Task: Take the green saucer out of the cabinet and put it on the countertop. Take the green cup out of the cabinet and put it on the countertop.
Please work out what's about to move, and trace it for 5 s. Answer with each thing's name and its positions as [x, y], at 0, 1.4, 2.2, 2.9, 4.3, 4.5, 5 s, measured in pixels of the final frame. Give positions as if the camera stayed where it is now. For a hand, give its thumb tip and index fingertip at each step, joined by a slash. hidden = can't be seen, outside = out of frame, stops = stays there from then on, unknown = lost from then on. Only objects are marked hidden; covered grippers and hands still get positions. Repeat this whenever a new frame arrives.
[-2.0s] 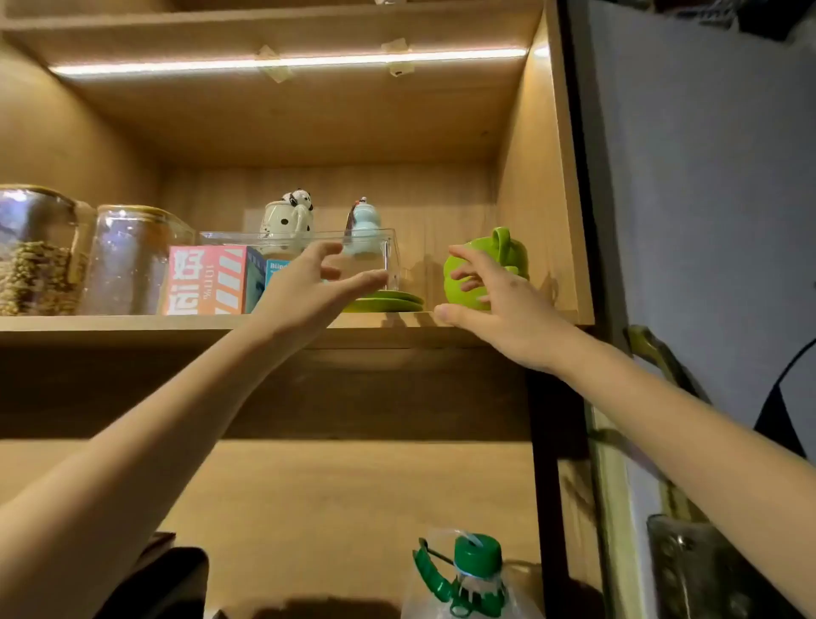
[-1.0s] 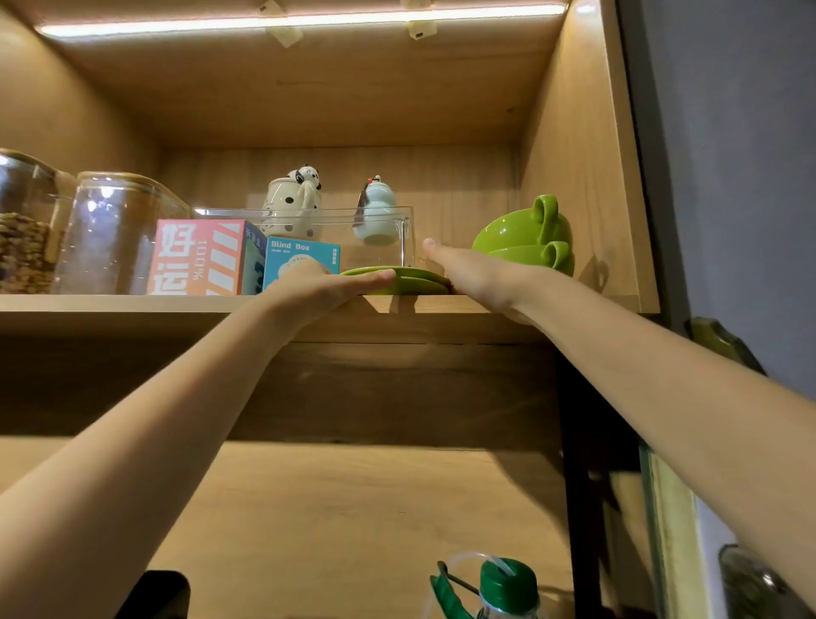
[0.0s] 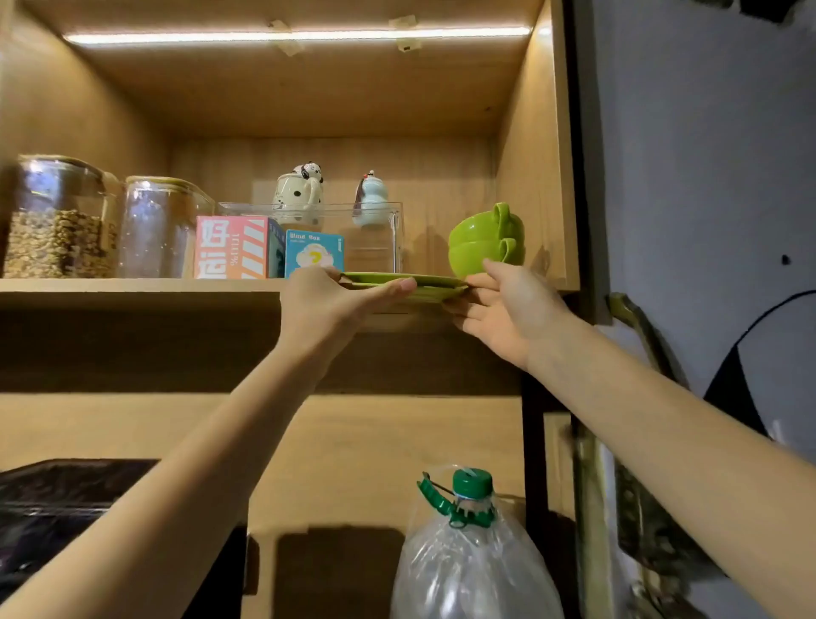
green saucer: [405, 279] outside outside outside stops
green saucer: [413, 292] hidden hidden outside stops
left hand: [415, 275]/[374, 297] outside outside outside [502, 294]/[497, 278] [496, 244]/[476, 226] [483, 223]/[460, 231]
right hand: [474, 263]/[459, 277] outside outside outside [530, 297]/[517, 293] [545, 233]/[534, 226] [538, 220]/[536, 220]

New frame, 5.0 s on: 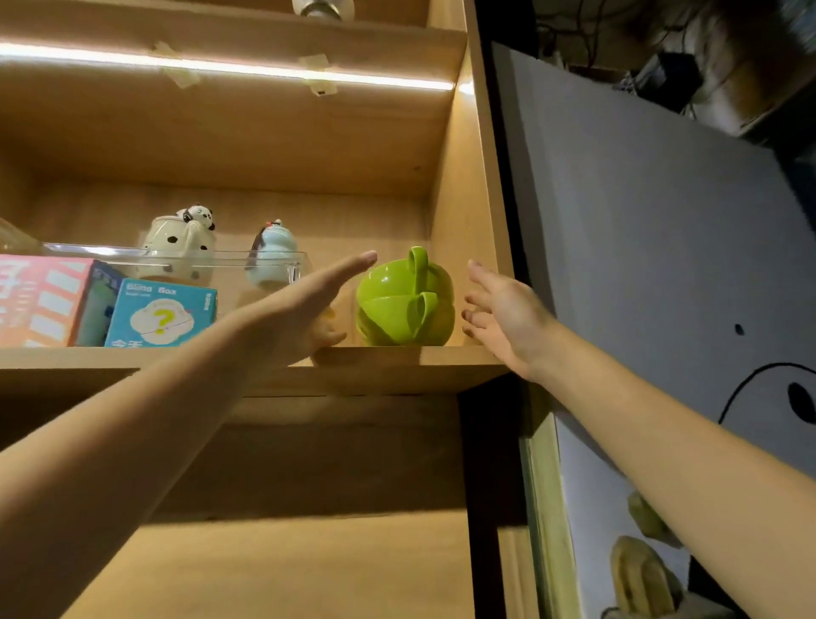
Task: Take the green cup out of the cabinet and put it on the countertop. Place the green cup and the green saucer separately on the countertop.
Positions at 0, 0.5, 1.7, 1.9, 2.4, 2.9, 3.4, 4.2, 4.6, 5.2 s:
green cup: [404, 283] [405, 287] [400, 474] outside hidden hidden hidden hidden hidden hidden
green cup: [404, 319] [406, 326] outside outside hidden hidden hidden hidden hidden hidden
left hand: [388, 264]/[366, 278] [403, 303]/[379, 323] [420, 561]/[383, 511] outside unknown
right hand: [463, 264]/[463, 268] [458, 262]/[455, 300] [555, 431]/[492, 470] outside unknown

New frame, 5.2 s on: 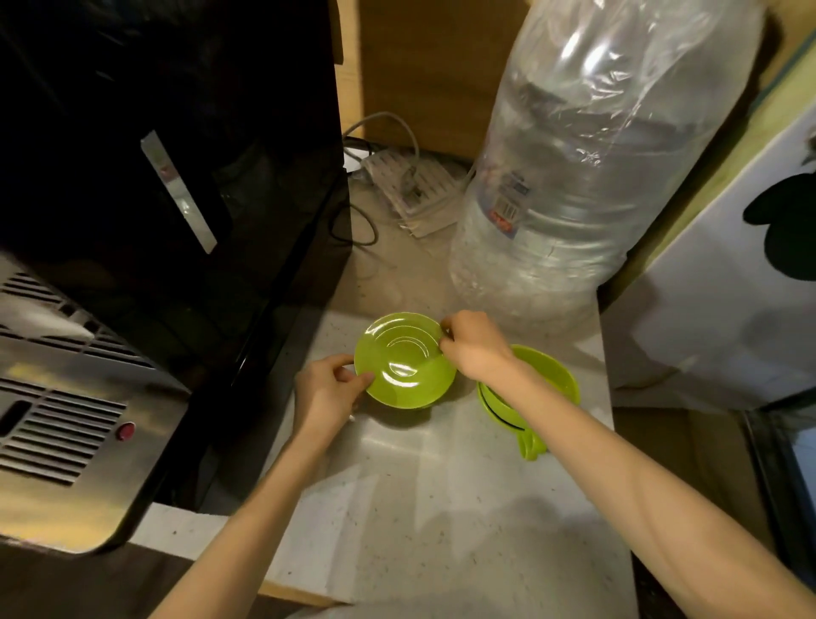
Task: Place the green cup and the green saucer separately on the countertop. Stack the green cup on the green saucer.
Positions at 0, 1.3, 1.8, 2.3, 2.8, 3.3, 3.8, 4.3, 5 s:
green saucer: [405, 360] [382, 466] [381, 477] stops
green cup: [532, 382] [532, 382] [532, 382] [529, 387] [482, 340] [408, 352] stops
green cup: [514, 422] [514, 422] [514, 422] [514, 422] [514, 422] [514, 422] [514, 422] [514, 422] [535, 397]
left hand: [371, 372]/[367, 362] [343, 457]/[334, 448] [475, 377]/[465, 359] [495, 386]/[497, 375] [440, 345]/[436, 311] [375, 359]/[366, 325] [378, 358]/[363, 330] [505, 414]/[497, 434] [500, 403]/[509, 396]
right hand: [450, 344]/[446, 343] [431, 449]/[434, 451] [569, 374]/[558, 375] [568, 398]/[564, 402] [524, 351]/[519, 351] [442, 360]/[441, 357] [445, 358]/[443, 360] [562, 360]/[556, 358] [559, 404]/[551, 401]

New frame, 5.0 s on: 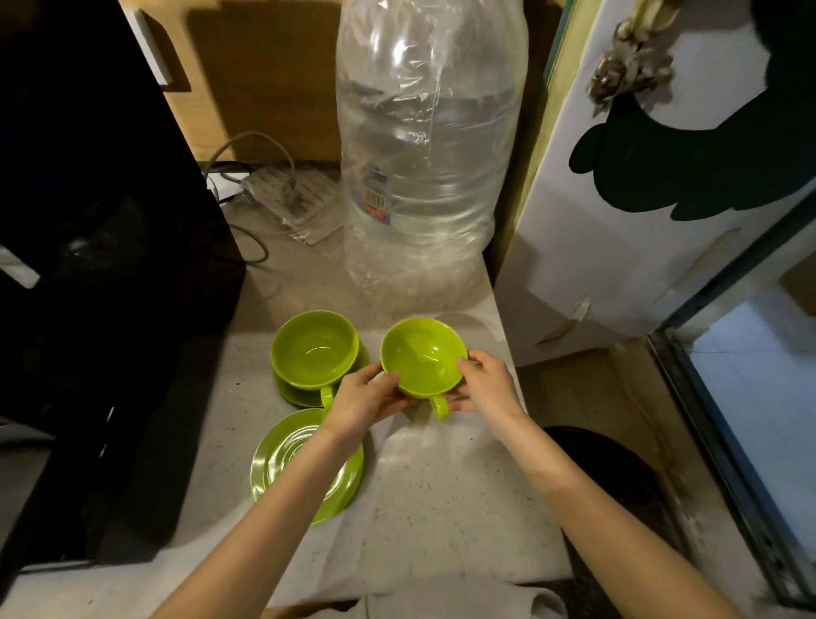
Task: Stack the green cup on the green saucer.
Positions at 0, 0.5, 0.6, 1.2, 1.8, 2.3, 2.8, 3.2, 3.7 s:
green saucer: [303, 465] [303, 465] [303, 465] [303, 465] [303, 465] [303, 465] [318, 503] [321, 530] [341, 426]
green cup: [423, 357] [324, 377] [301, 399] [288, 462] [300, 457] [303, 454] [305, 454] [313, 476] [333, 364]
left hand: [400, 373]/[409, 365] [297, 407]/[306, 384] [272, 432]/[282, 407] [261, 501]/[268, 476] [271, 494]/[267, 466] [238, 490]/[248, 487] [272, 503]/[257, 495] [273, 528]/[266, 515] [283, 415]/[296, 398]
right hand: [458, 361]/[451, 361] [375, 371]/[365, 370] [353, 390]/[345, 381] [334, 447]/[333, 440] [340, 447]/[341, 435] [369, 424]/[364, 428] [355, 459]/[355, 444] [367, 487]/[360, 469] [397, 392]/[396, 375]

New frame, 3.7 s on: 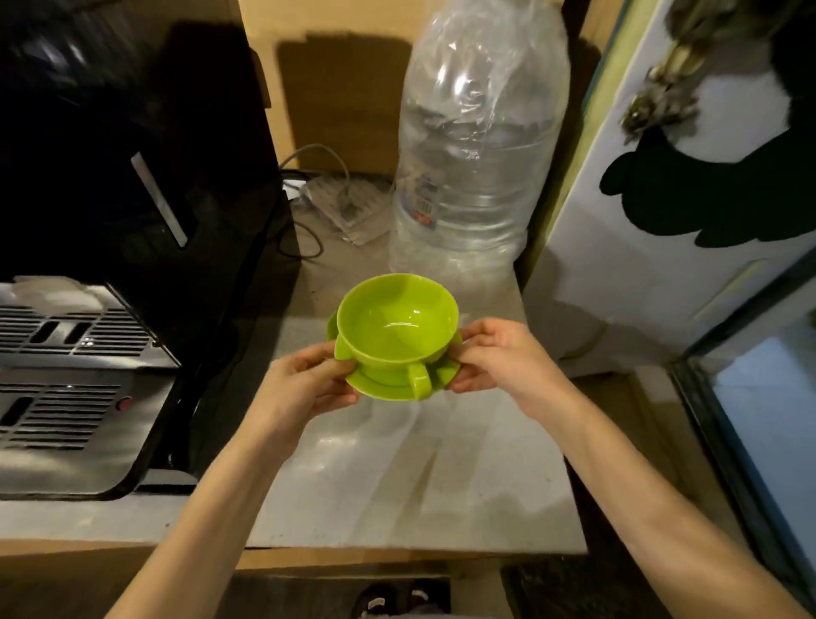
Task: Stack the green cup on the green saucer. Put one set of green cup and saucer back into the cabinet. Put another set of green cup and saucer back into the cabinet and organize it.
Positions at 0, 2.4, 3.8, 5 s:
green saucer: [395, 383] outside outside outside
left hand: [355, 363]/[366, 350] outside unknown
right hand: [448, 354]/[447, 342] outside outside [425, 274]/[424, 255]

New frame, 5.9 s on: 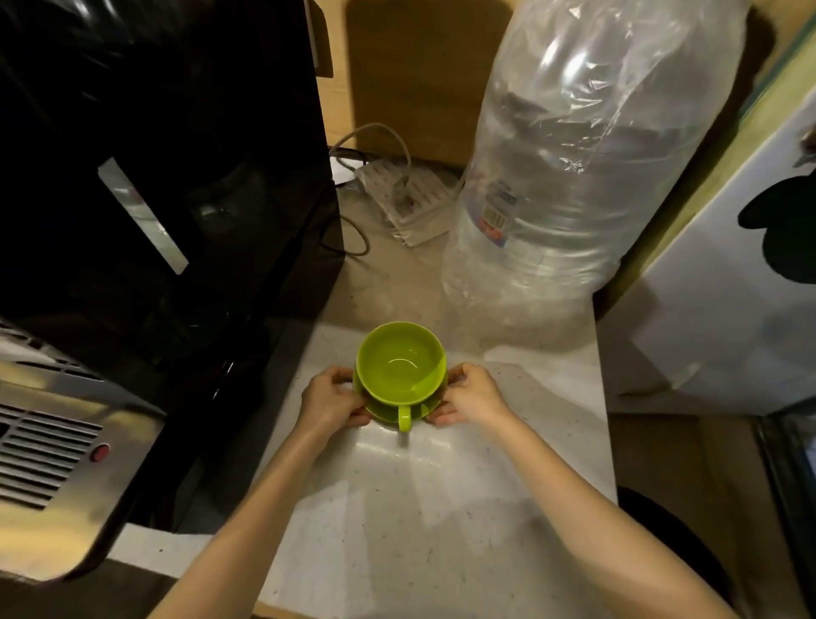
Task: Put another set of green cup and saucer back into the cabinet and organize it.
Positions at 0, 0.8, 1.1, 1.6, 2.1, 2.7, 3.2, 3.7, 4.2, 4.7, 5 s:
green saucer: [400, 407] [446, 319] [540, 105] hidden hidden hidden hidden hidden hidden hidden hidden
green cup: [402, 365] [451, 255] outside hidden hidden hidden hidden hidden hidden hidden hidden
left hand: [366, 397]/[360, 377] [399, 297]/[397, 272] [432, 104]/[449, 82] unknown
right hand: [439, 398]/[441, 384] [501, 307]/[508, 301] [615, 128]/[611, 119] unknown

